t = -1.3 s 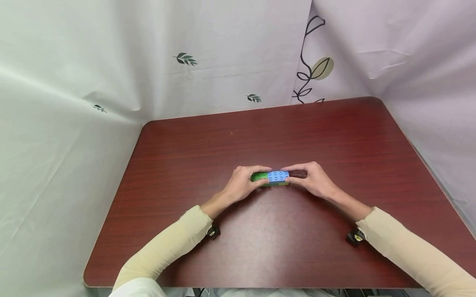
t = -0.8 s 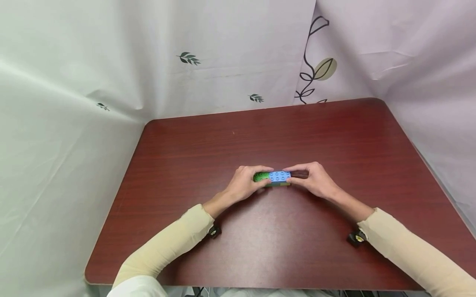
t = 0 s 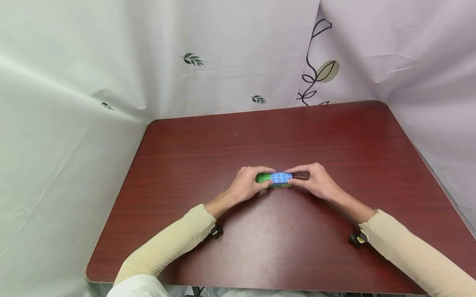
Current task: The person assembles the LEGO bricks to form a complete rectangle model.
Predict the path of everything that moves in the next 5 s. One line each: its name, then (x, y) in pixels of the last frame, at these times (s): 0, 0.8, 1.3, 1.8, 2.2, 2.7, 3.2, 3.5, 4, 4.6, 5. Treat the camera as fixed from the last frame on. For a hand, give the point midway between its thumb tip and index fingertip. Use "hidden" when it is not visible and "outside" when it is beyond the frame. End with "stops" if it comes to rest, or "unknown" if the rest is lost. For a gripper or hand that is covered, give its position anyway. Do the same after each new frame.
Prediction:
green, blue and yellow LEGO brick model: (272, 180) (272, 180) (272, 180) (272, 180) (272, 179) (272, 180) (271, 180) (271, 177) (270, 168) (270, 164) (270, 163)
left hand: (272, 178) (272, 179) (272, 179) (272, 179) (261, 175) (252, 179) (253, 180) (252, 176) (251, 166) (251, 161) (250, 159)

